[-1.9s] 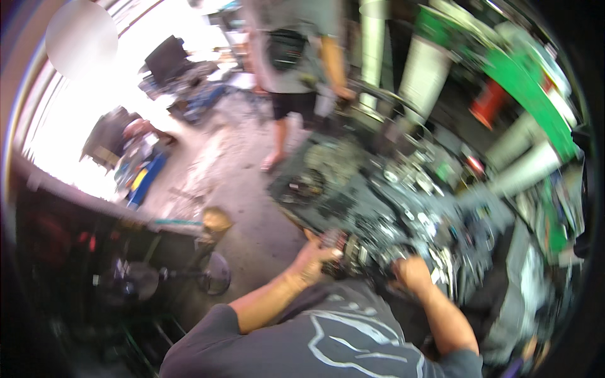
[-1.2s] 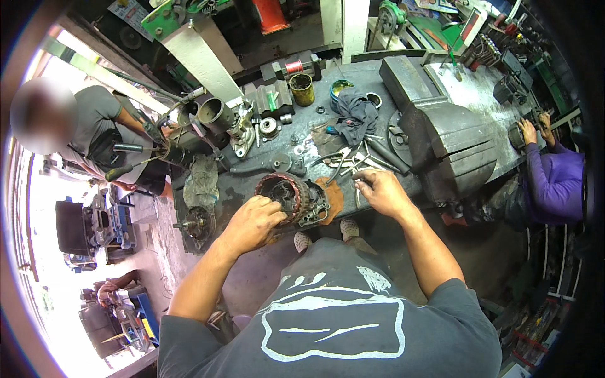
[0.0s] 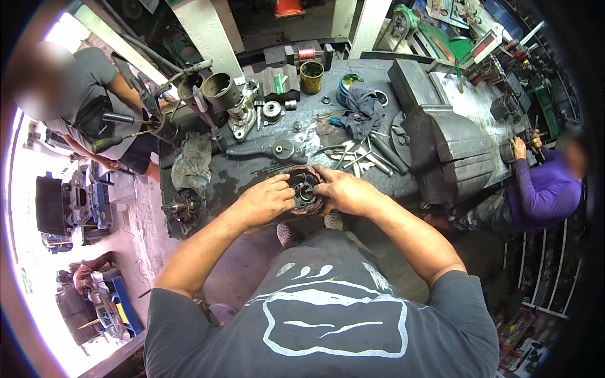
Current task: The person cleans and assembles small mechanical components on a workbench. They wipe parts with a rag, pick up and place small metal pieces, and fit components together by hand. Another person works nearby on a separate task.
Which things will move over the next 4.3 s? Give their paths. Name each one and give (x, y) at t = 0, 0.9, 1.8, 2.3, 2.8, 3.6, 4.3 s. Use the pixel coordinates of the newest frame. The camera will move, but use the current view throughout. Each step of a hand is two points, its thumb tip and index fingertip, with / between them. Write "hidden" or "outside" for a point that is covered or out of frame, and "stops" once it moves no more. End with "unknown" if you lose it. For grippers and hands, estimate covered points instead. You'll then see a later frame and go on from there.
left hand: (285, 208)/(289, 205) (296, 227)/(277, 180) (305, 212)/(285, 174) (304, 215)/(285, 179) (304, 220)/(282, 179) (309, 223)/(309, 192) (278, 191)/(291, 178)
right hand: (327, 204)/(315, 191) (331, 203)/(320, 196) (329, 208)/(318, 188) (330, 206)/(319, 192) (332, 208)/(321, 190) (313, 177)/(320, 147) (328, 188)/(317, 173)

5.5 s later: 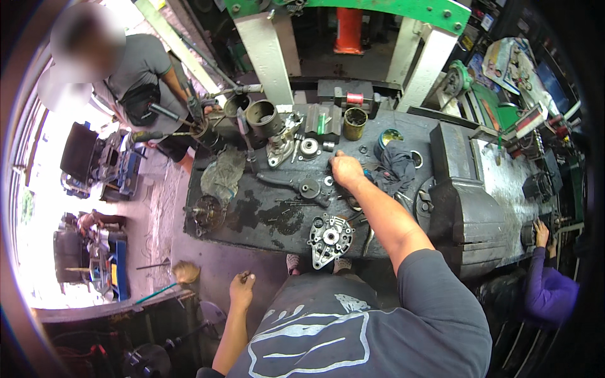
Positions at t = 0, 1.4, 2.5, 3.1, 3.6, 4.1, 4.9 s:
alternator housing with copper stator: (330, 238) (318, 241) (330, 239) (330, 239) (330, 239) (330, 236) (321, 237)
left hand: (252, 275)/(248, 272) (308, 235)/(309, 223) (313, 235)/(311, 228) (309, 239)/(308, 222) (286, 244)/(283, 232) (310, 240)/(311, 236) (311, 224)/(311, 222)
right hand: (335, 167)/(333, 164) (322, 231)/(319, 224) (337, 158)/(337, 154) (330, 169)/(331, 168) (334, 172)/(338, 174) (323, 244)/(320, 242) (325, 232)/(324, 226)

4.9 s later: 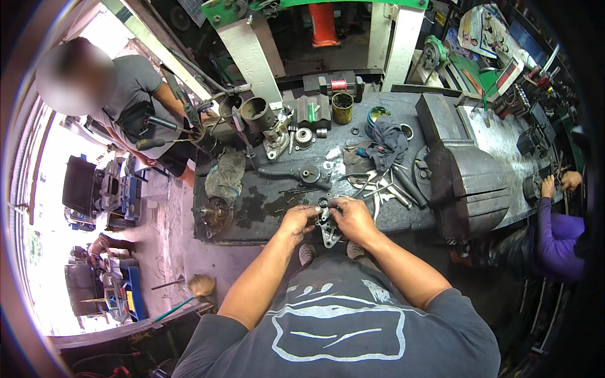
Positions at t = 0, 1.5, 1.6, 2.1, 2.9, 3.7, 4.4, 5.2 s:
left hand: (317, 209)/(316, 208) (318, 220)/(318, 211) (317, 221)/(316, 212) (318, 217)/(320, 211) (329, 164)/(323, 155) (322, 162)/(315, 160) (324, 178)/(320, 176) (329, 204)/(328, 197)
right hand: (331, 212)/(329, 206) (338, 171)/(339, 171) (338, 171)/(339, 172) (349, 195)/(350, 194) (345, 208)/(347, 204) (340, 211)/(342, 204) (349, 213)/(355, 202) (364, 200)/(367, 190)

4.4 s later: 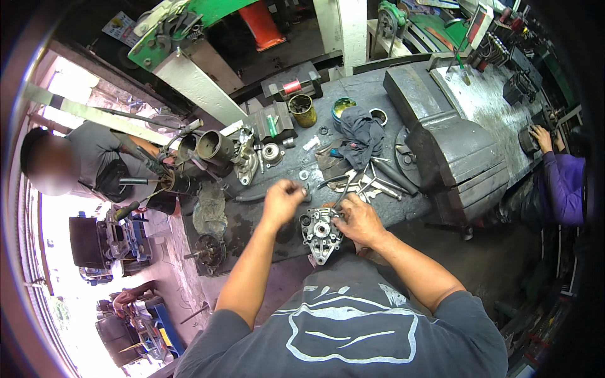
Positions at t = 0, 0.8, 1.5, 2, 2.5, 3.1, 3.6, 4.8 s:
left hand: (302, 191)/(299, 189) (313, 217)/(311, 210) (315, 219)/(312, 211) (309, 219)/(311, 207) (282, 243)/(278, 229) (284, 276)/(278, 267) (340, 235)/(333, 224) (311, 244)/(307, 232)
right hand: (335, 222)/(340, 209) (348, 205)/(349, 193) (302, 168)/(304, 167) (344, 228)/(340, 222) (345, 229)/(343, 222) (345, 230)/(345, 223) (350, 224)/(353, 216) (316, 158)/(319, 155)

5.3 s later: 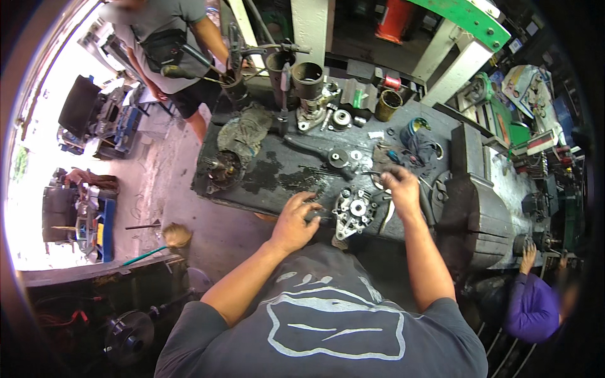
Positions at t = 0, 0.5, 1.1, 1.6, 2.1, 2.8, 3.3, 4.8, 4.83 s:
left hand: (318, 220)/(318, 208) (332, 225)/(335, 214) (258, 202)/(237, 193) (244, 203)/(230, 194) (325, 213)/(325, 196) (344, 218)/(342, 211) (340, 218)/(342, 209) (348, 212)/(349, 209) (347, 211)/(348, 208)
right hand: (382, 175)/(380, 170) (349, 219)/(349, 216) (345, 219)/(353, 217) (344, 218)/(352, 216) (345, 216)/(352, 215) (354, 215)/(359, 212) (384, 197)/(386, 191) (376, 219)/(377, 215) (375, 220)/(376, 218)

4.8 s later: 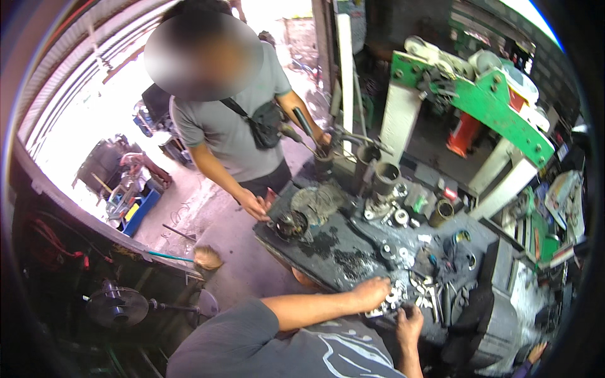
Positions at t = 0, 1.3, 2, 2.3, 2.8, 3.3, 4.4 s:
left hand: (380, 296)/(381, 294) (317, 271)/(314, 255) (369, 308)/(374, 289) stops
right hand: (400, 310)/(402, 308) (397, 307)/(401, 304) (385, 312)/(388, 312) stops

